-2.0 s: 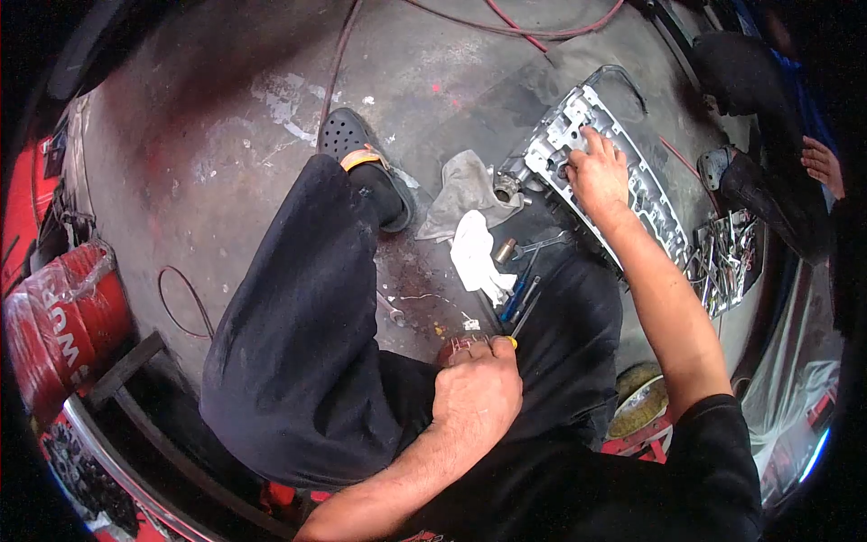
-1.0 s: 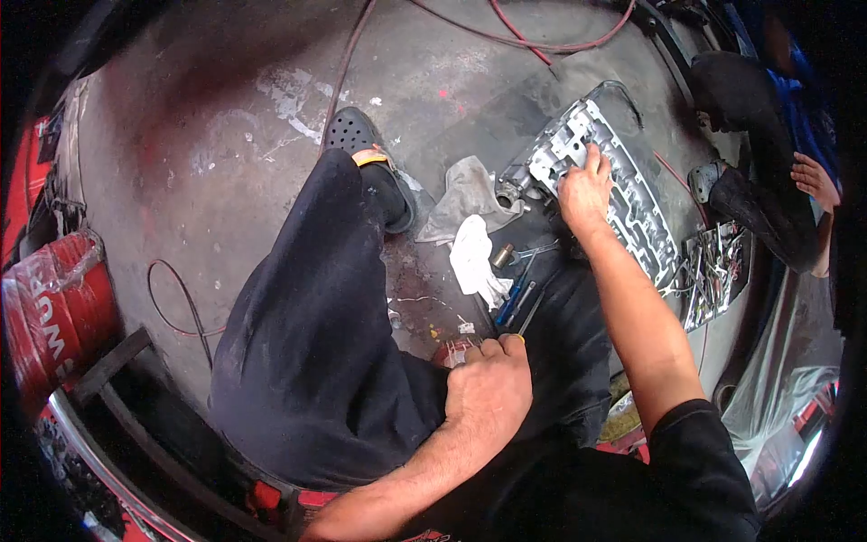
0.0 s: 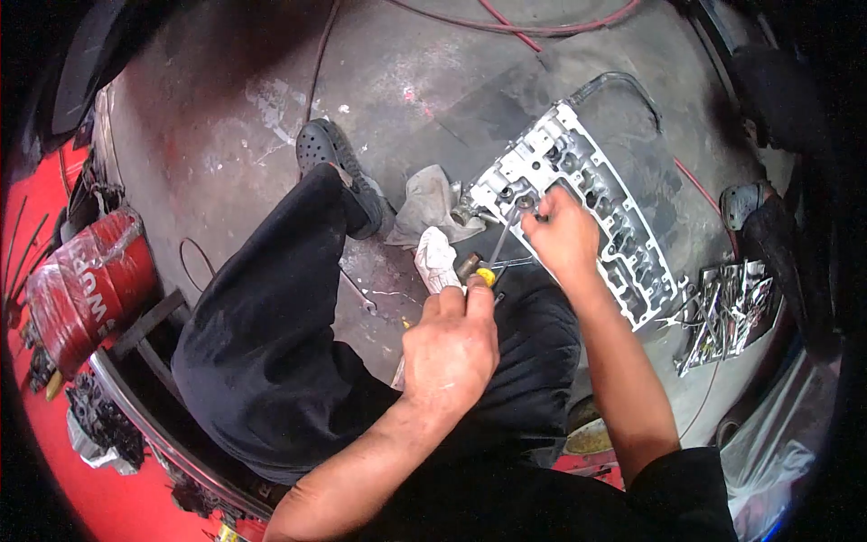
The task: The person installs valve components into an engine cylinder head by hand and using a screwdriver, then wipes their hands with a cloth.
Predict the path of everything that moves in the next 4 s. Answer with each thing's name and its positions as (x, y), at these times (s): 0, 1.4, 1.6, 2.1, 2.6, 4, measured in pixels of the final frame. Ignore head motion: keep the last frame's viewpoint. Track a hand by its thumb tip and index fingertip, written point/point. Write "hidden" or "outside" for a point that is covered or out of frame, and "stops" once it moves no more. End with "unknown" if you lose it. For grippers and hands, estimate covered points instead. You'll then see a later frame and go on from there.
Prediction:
yellow and black screwdriver: (486, 275) (514, 276) (514, 279) (507, 275) (505, 281) (497, 296)
left hand: (484, 314)/(475, 287) (525, 289)/(514, 256) (522, 300)/(514, 257) (511, 288)/(509, 255) (511, 301)/(507, 262) (505, 306)/(503, 270)
right hand: (524, 216)/(549, 219) (540, 244)/(531, 207) (541, 248)/(532, 208) (537, 243)/(531, 206) (533, 241)/(530, 208) (479, 271)/(501, 259)

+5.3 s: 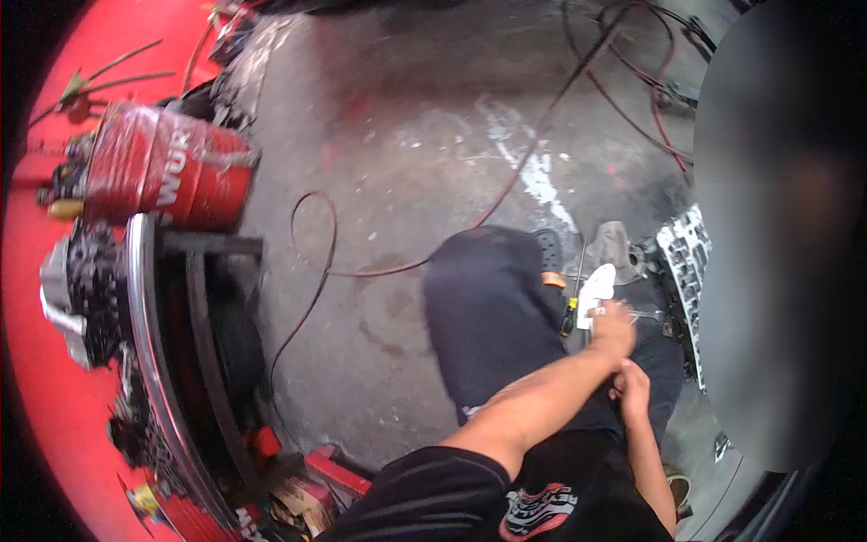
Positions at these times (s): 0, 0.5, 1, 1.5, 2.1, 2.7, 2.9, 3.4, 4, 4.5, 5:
yellow and black screwdriver: (573, 301) (573, 301) (573, 301) (573, 301) (574, 296) (573, 298) (580, 301) (675, 258) (716, 257) hidden hidden
left hand: (626, 329)/(624, 312) (537, 383)/(531, 356) (465, 376)/(481, 379) (588, 380)/(591, 347) (576, 315)/(564, 308) (574, 314)/(559, 306) (581, 310)/(564, 308) (667, 263)/(656, 248) (706, 259)/(699, 250) (713, 261)/(706, 254) (712, 260)/(706, 253)
right hand: (627, 361)/(617, 373) (630, 388)/(624, 377) (629, 381)/(625, 373) (628, 368)/(621, 364) (630, 362)/(622, 365) (664, 314)/(658, 314) (670, 299)/(680, 280) (675, 283)/(680, 264) (672, 280)/(679, 264) (663, 271)/(670, 261) (666, 267)/(663, 269)

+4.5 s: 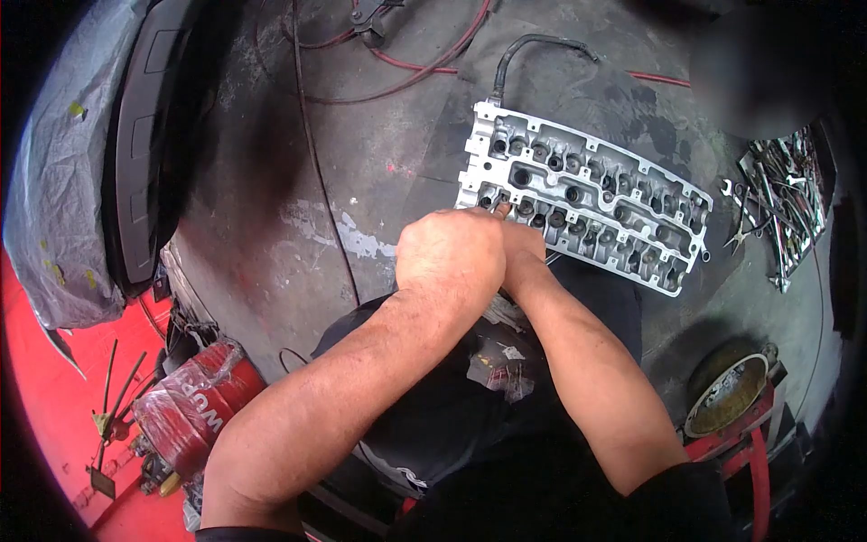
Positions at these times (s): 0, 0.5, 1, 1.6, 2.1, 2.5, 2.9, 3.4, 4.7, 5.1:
yellow and black screwdriver: hidden hidden hidden hidden (489, 305) (573, 412) (544, 370) (450, 408) hidden hidden
white cloth: (482, 294) (482, 294) (482, 294) (482, 294) (482, 294) (489, 295) (450, 305) (427, 414) (476, 297) (467, 274)
left hand: (473, 248)/(465, 239) (471, 247)/(463, 239) (454, 275)/(450, 257) (489, 296)/(480, 264) (475, 311)/(452, 299) (487, 283)/(472, 289) (460, 341)/(451, 332) (399, 425)/(407, 407) (468, 314)/(455, 279) (476, 292)/(466, 256)
right hand: (495, 239)/(506, 206) (496, 230)/(506, 221) (500, 280)/(504, 263) (489, 233)/(469, 249) (487, 283)/(486, 297) (555, 396)/(561, 414) (522, 373)/(517, 380) (416, 426)/(401, 421) (513, 288)/(517, 278) (484, 280)/(468, 241)

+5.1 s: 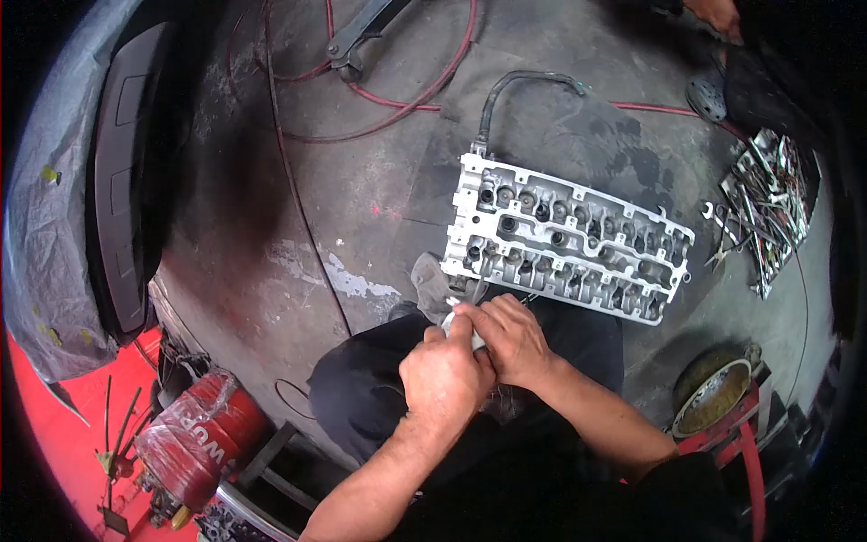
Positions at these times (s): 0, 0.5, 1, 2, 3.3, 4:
yellow and black screwdriver: hidden (490, 303) (488, 304) hidden (366, 257) (366, 257)
white cloth: (461, 329) (467, 344) (482, 331) (476, 309) (372, 291) (372, 291)
aluminum engine cylinder head: (570, 237) (570, 237) (570, 237) (570, 237) (543, 221) (534, 213)
gray rag: (432, 283) (432, 283) (432, 283) (432, 283) (449, 312) (441, 313)
left hand: (472, 355)/(462, 323) (490, 361)/(476, 329) (501, 359)/(487, 323) (473, 350)/(462, 319) (447, 325)/(450, 317) (473, 257)/(470, 223)
right hand: (478, 341)/(463, 309) (474, 324)/(490, 323) (510, 298)/(501, 254) (496, 284)/(496, 243) (499, 281)/(494, 248) (507, 258)/(509, 236)

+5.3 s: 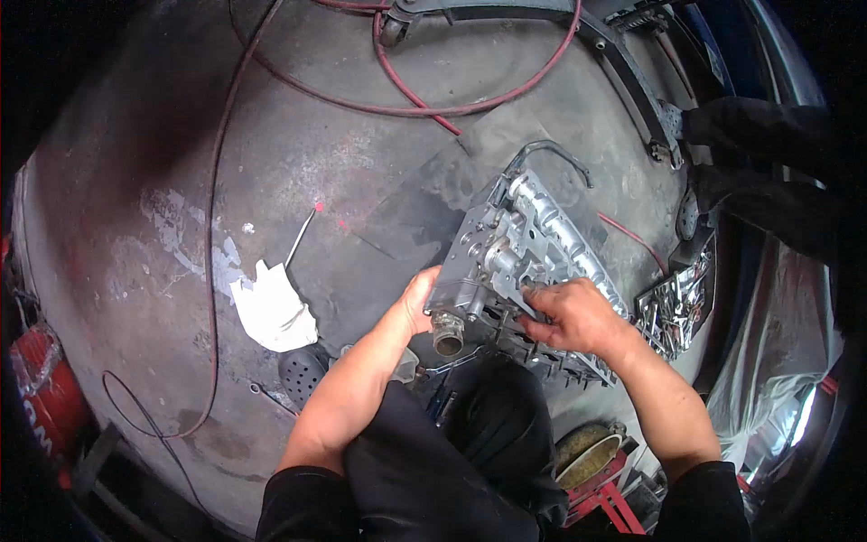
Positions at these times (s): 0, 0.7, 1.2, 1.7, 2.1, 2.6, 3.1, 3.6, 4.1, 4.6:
aluminum engine cylinder head: (526, 274) (525, 274) (520, 277) (518, 279) (519, 285) (537, 296) stops
left hand: (454, 264)/(476, 274) (457, 262)/(463, 253) (424, 241)/(463, 267) (439, 246)/(443, 271) (377, 244)/(365, 241) (289, 402)/(288, 404) (343, 483)/(345, 488) (318, 481)/(318, 482) (323, 494)/(321, 492) (286, 374)/(280, 369)
right hand: (527, 324)/(526, 298) (524, 327)/(523, 301) (507, 339)/(504, 306) (495, 344)/(493, 311) (476, 349)/(477, 314) (483, 380)/(486, 351) (471, 431)/(471, 413) (474, 454)/(462, 447) (480, 488)/(468, 484) (523, 514)/(522, 506)

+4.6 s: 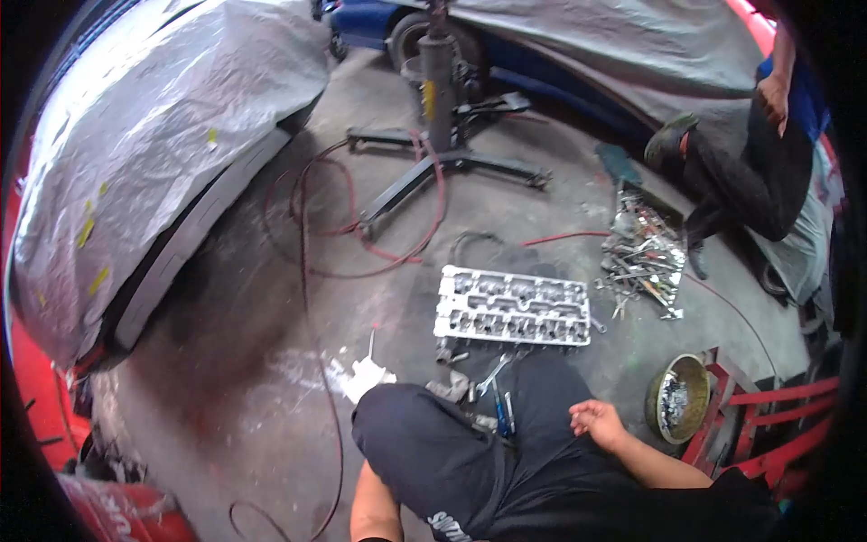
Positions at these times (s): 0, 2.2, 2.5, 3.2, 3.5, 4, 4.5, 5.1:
white cloth: (367, 379) (520, 315) (502, 346) (583, 286) (508, 341) (536, 322) (539, 304) (533, 311)
left hand: (384, 407)/(381, 410) (572, 347)/(553, 313) (553, 334)/(539, 309) (539, 330)/(541, 325) (523, 318)/(525, 306) (543, 328)/(533, 302) (499, 301)/(491, 289) (541, 327)/(539, 312)
right hand: (575, 417)/(571, 412) (564, 413)/(537, 387) (526, 455)/(499, 422) (700, 245)/(688, 226) (585, 349)/(603, 311) (566, 355)/(562, 381) (602, 307)/(588, 321) (565, 388)/(581, 369)

